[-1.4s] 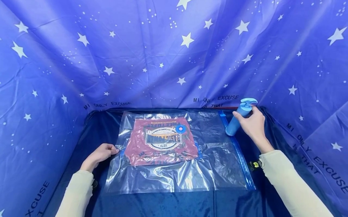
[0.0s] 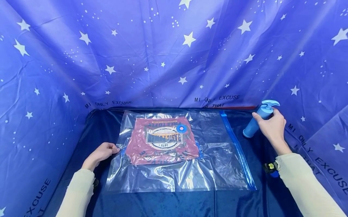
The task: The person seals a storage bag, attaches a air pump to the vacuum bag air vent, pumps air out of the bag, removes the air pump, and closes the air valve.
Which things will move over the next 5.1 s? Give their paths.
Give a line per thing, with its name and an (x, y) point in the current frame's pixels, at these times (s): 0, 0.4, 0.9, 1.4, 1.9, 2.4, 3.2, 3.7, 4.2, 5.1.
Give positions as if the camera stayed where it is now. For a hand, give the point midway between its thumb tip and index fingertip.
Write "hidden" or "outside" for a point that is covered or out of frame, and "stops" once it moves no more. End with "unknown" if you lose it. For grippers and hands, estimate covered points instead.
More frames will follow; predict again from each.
small blue valve cap: (275, 174) (275, 174) (275, 174) (275, 174) (275, 174) (273, 172) (271, 172) (269, 169) (263, 161) (247, 153)
right hand: (267, 111) (269, 111) (268, 113) (269, 114) (278, 147) (275, 173) (274, 172) (273, 168) (267, 162) (250, 153)

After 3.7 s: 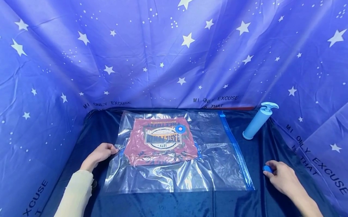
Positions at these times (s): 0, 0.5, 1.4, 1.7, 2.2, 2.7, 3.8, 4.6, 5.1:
small blue valve cap: (268, 169) (261, 162) (245, 154) (241, 151) (234, 148) (224, 143) (209, 137) (201, 133) (195, 132)
right hand: (271, 168) (265, 162) (248, 154) (244, 152) (236, 148) (226, 144) (211, 136) (204, 133) (197, 132)

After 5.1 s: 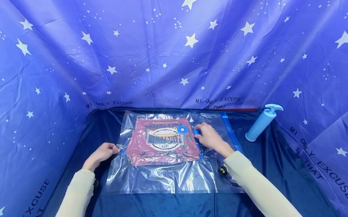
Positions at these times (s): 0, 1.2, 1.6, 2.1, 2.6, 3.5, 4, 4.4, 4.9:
small blue valve cap: (197, 133) (181, 129) stops
right hand: (199, 133) (185, 129) stops

